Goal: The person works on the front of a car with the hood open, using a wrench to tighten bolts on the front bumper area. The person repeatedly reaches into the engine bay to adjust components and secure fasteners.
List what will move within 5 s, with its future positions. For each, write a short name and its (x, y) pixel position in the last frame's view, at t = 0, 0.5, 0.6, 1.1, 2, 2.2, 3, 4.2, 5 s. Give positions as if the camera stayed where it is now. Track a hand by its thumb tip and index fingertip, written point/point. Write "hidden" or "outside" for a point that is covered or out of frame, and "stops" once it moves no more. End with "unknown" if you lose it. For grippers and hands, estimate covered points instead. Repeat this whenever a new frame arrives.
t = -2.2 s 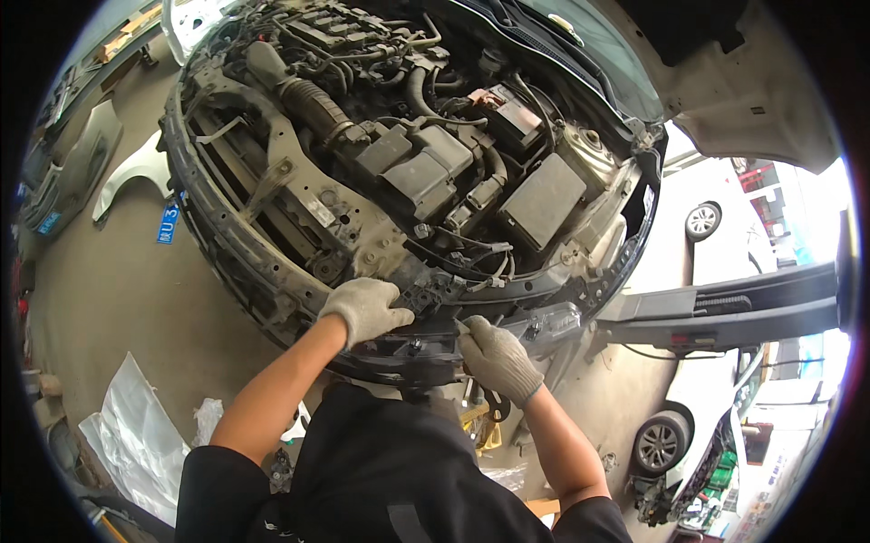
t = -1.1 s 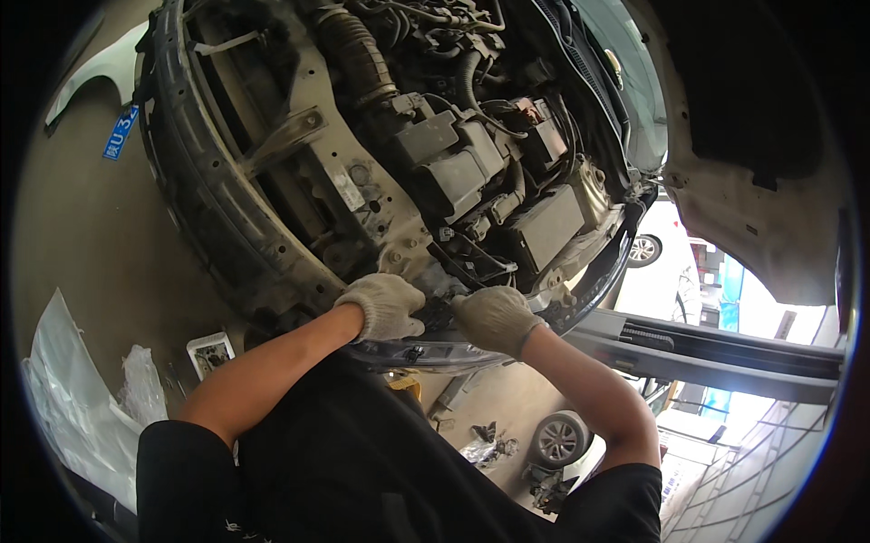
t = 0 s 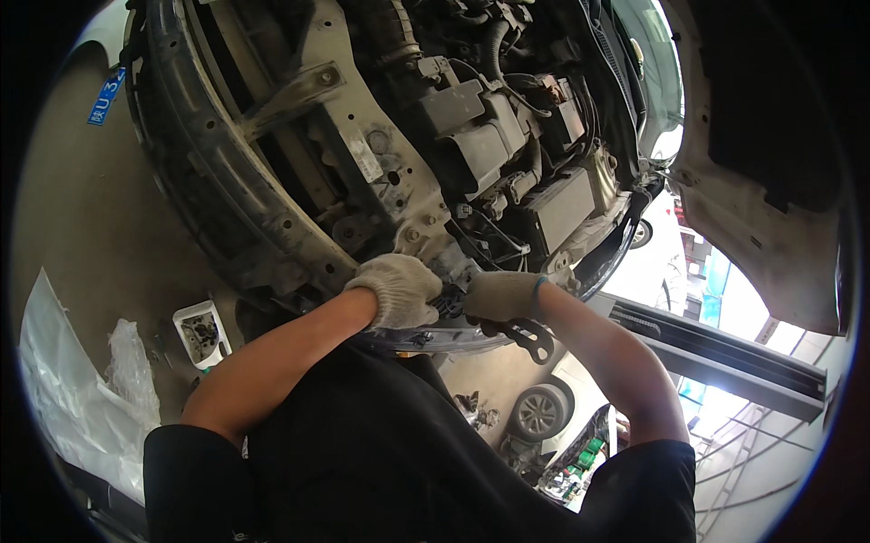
dark knife-like tool with ring handle: (506, 327) (504, 340) (508, 342) (528, 333) (494, 301) (512, 318) hidden hidden hidden
right hand: (467, 314)/(483, 326) (469, 311)/(468, 327) (478, 308)/(481, 324) (479, 310)/(487, 309) (485, 306)/(487, 300) (482, 300)/(489, 296) (479, 299)/(483, 299) (487, 298)/(494, 294) (479, 297)/(482, 281)

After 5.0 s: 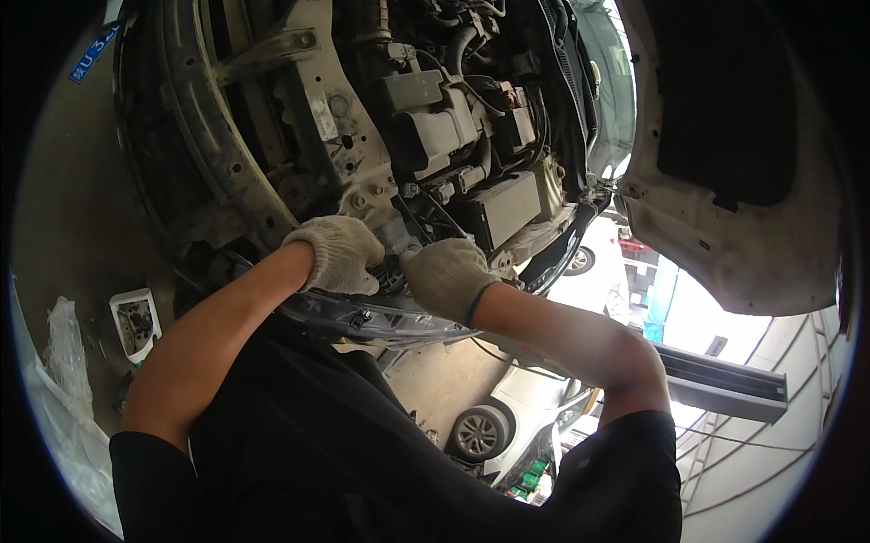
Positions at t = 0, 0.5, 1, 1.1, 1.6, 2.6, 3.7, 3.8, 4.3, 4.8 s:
dark knife-like tool with ring handle: hidden hidden (480, 314) (476, 311) (465, 307) (453, 330) (449, 323) (448, 324) (452, 332) (469, 341)
right hand: (422, 278)/(426, 264) (424, 287)/(430, 288) (424, 290)/(436, 294) (426, 291)/(437, 294) (421, 298)/(432, 306) (421, 295)/(419, 296) (407, 294)/(413, 298) (404, 291)/(412, 301) (409, 298)/(417, 301) (415, 305)/(418, 299)

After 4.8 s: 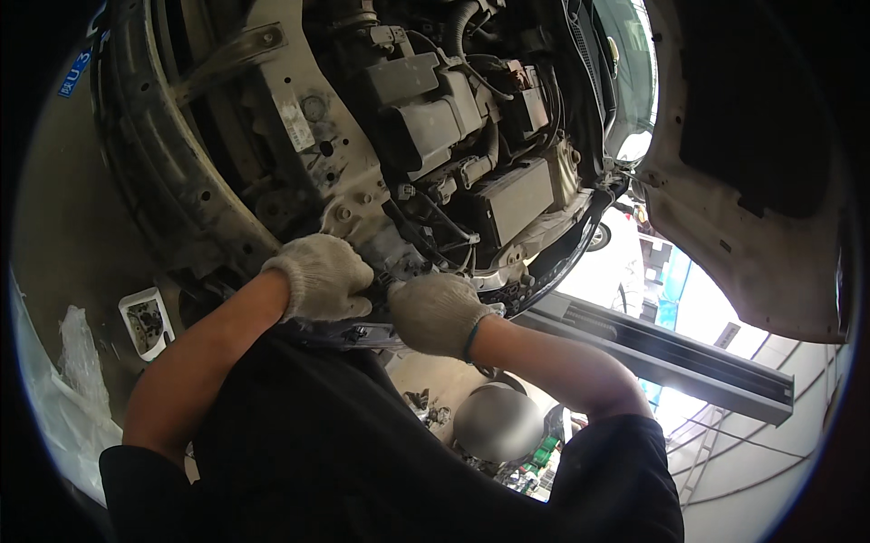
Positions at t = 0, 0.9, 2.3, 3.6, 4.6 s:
dark knife-like tool with ring handle: (469, 356) (470, 341) hidden (459, 329) (413, 298)
right hand: (412, 318)/(416, 310) (414, 301)/(429, 301) (420, 298)/(426, 292) (410, 320)/(423, 325) (412, 314)/(423, 308)

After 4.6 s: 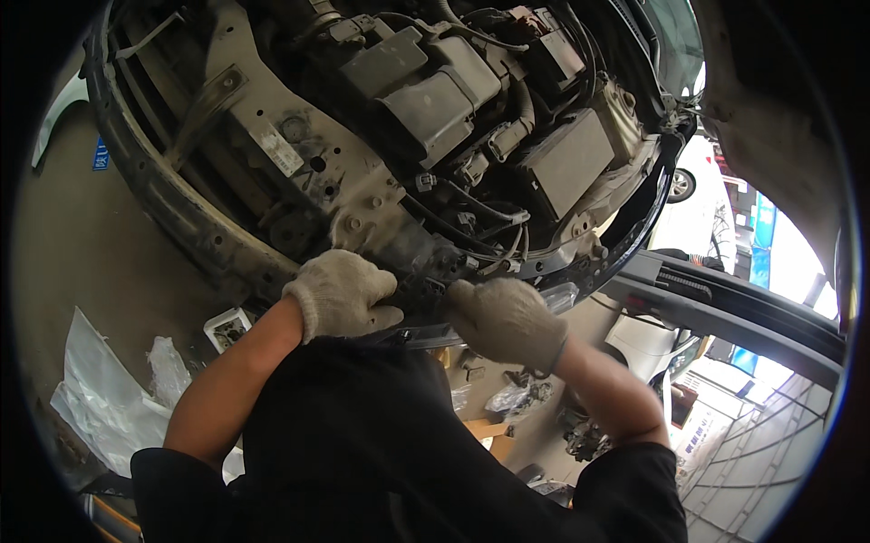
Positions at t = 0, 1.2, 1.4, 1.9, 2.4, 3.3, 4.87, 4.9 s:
dark knife-like tool with ring handle: (455, 295) (491, 338) (502, 332) hidden hidden (517, 311) (512, 325) (511, 323)
left hand: (395, 313)/(370, 300) (402, 312)/(382, 295) (401, 311)/(382, 294) (405, 310)/(387, 292) (402, 308)/(389, 291) (406, 310)/(397, 295) stops
right hand: (455, 313)/(469, 304) (431, 304)/(449, 316) (441, 310)/(460, 312) (465, 301)/(471, 296) (470, 294)/(480, 282) (467, 302)/(480, 295) (470, 317)/(478, 315) (470, 318)/(477, 317)

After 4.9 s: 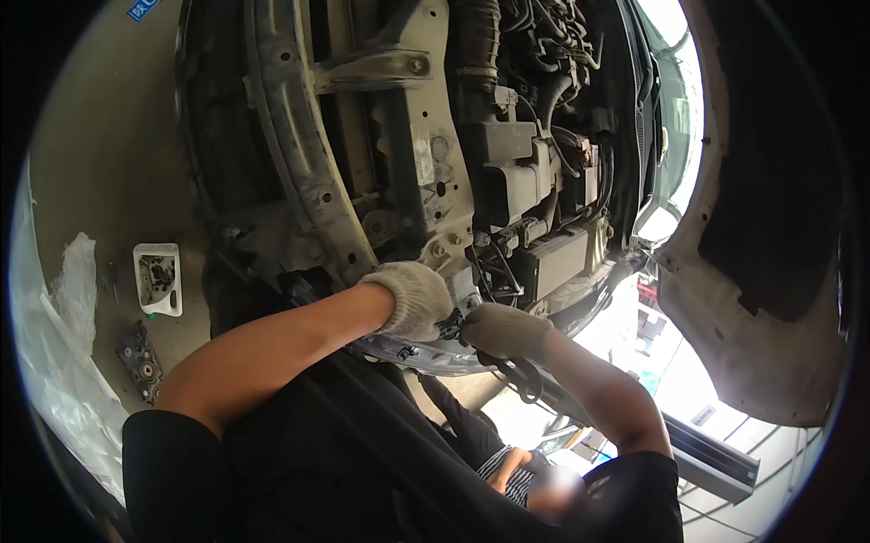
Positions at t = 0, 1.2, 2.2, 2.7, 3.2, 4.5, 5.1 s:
dark knife-like tool with ring handle: (502, 362) (470, 375) hidden hidden (502, 360) (431, 381) (441, 383)
left hand: (432, 329)/(421, 315) (427, 334)/(405, 315) (432, 330)/(414, 317) (431, 331)/(414, 316) (429, 329)/(417, 319) (428, 289)/(408, 276) (350, 353)/(336, 336)
right hand: (471, 351)/(474, 352) (463, 339)/(454, 355) (467, 349)/(471, 343) (480, 338)/(484, 334) (465, 347)/(470, 354) (443, 355)/(439, 343) (454, 356)/(444, 349)

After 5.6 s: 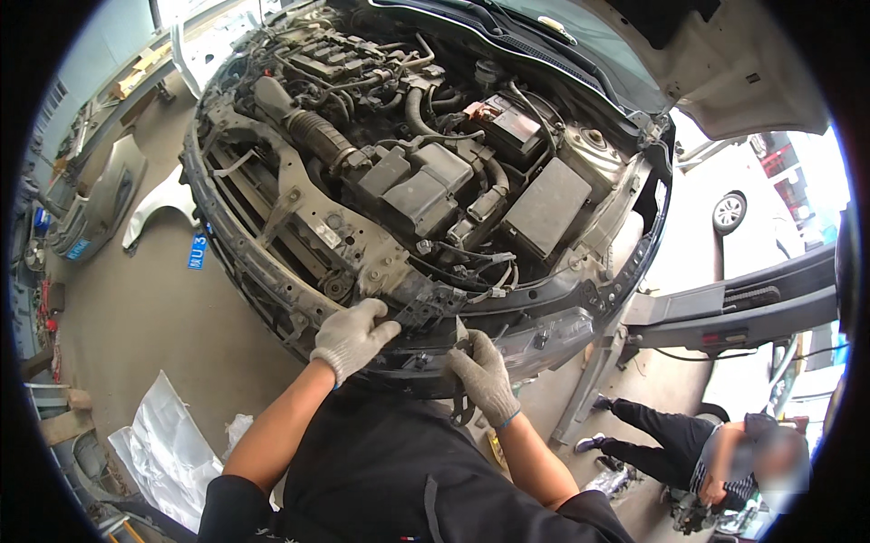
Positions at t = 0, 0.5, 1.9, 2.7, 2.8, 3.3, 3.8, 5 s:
dark knife-like tool with ring handle: (462, 373) (475, 339) (487, 349) (487, 351) (488, 348) (482, 344) hidden (490, 330)
left hand: (395, 325)/(380, 318) (408, 344)/(394, 332) (421, 347)/(409, 339) (419, 346)/(406, 339) (419, 346)/(407, 339) (421, 345)/(408, 339) (415, 341)/(407, 339) (422, 342)/(417, 343)
right hand: (455, 350)/(458, 347) (460, 333)/(467, 327) (455, 334)/(470, 347) (451, 326)/(468, 339) (447, 327)/(468, 337) (447, 333)/(453, 342) (459, 324)/(466, 321) (447, 338)/(464, 345)

